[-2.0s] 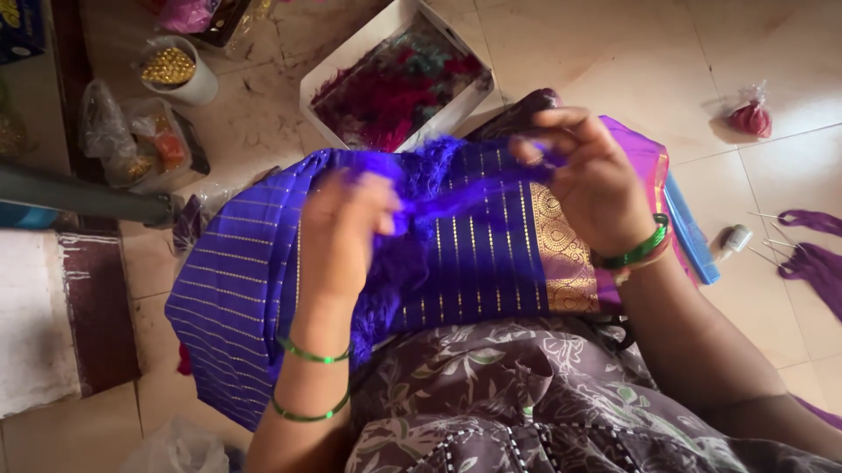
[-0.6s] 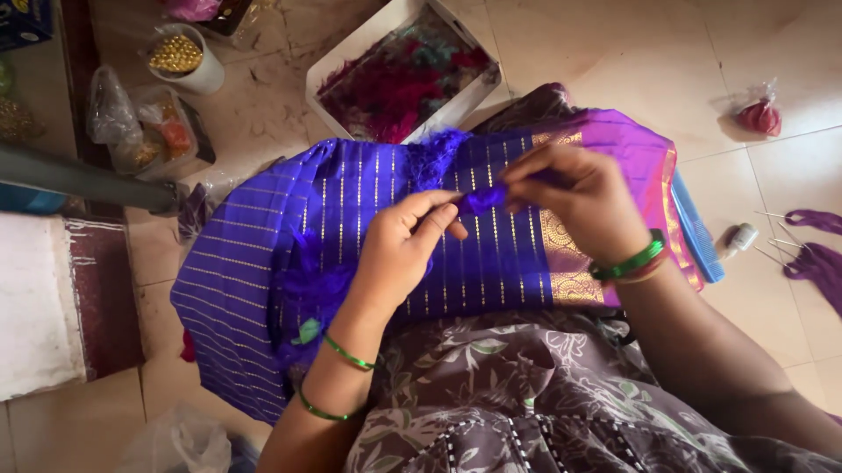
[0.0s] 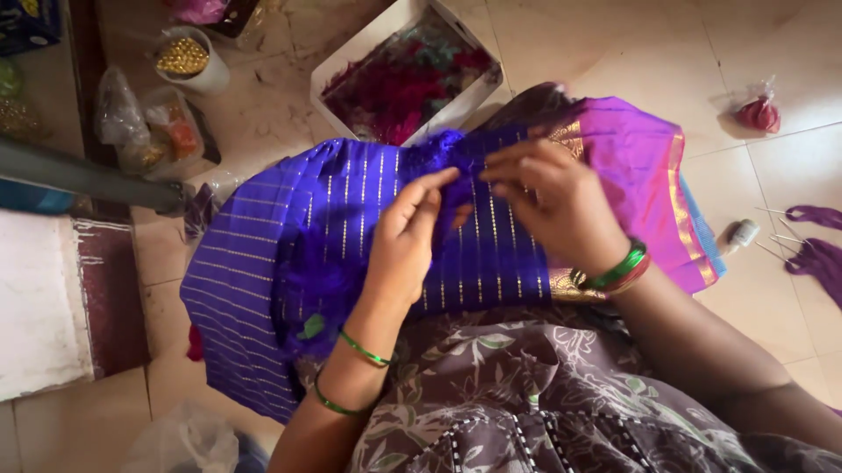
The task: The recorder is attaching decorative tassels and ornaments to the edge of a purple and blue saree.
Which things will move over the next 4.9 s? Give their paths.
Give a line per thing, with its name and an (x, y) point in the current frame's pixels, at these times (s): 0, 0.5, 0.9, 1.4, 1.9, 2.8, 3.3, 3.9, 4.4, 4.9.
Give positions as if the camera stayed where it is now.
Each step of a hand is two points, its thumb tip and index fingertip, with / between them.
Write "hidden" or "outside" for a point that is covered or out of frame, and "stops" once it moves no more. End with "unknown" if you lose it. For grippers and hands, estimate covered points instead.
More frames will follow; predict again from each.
bundle of blue silk thread: (463, 181) (454, 202) (459, 209) (462, 204) (440, 208) (441, 198) (442, 190) (450, 201) (485, 192) (411, 206)
left hand: (440, 192)/(455, 176) (466, 219)/(452, 187) (464, 216)/(457, 194) (455, 217)/(456, 198) (449, 209)/(441, 202) (427, 193)/(435, 193) (422, 190)/(432, 178) (426, 183)/(424, 186) (473, 228)/(478, 221) (363, 179)/(367, 172)
right hand: (504, 185)/(496, 174) (482, 213)/(463, 188) (483, 220)/(471, 203) (478, 222)/(470, 205) (480, 217)/(455, 197) (479, 187)/(470, 169) (462, 196)/(462, 178) (484, 214)/(489, 195) (555, 118)/(532, 125) (477, 228)/(465, 219)

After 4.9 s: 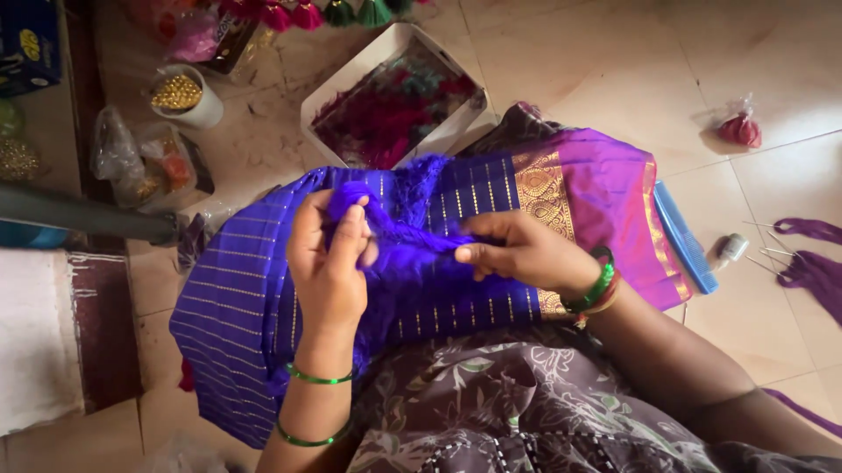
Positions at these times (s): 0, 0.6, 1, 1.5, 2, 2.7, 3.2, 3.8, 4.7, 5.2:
bundle of blue silk thread: (399, 231) (432, 199) (605, 131) (465, 224) (722, 82) (575, 147) (497, 205) (385, 287) (341, 307) (342, 309)
left hand: (351, 207)/(355, 201) (304, 217)/(308, 196) (287, 209)/(284, 204) (391, 212)/(405, 151) (343, 220)/(311, 187) (273, 230)/(245, 198) (401, 242)/(401, 236) (342, 298)/(303, 240) (440, 233)/(449, 212) (462, 234)/(450, 219)
right hand: (463, 251)/(452, 242) (564, 179)/(560, 194) (745, 111)/(719, 142) (503, 218)/(488, 200) (700, 117)/(685, 115) (672, 141)/(669, 139) (587, 189)/(579, 179) (486, 262)/(470, 249) (484, 235)/(471, 217) (467, 243)/(468, 222)

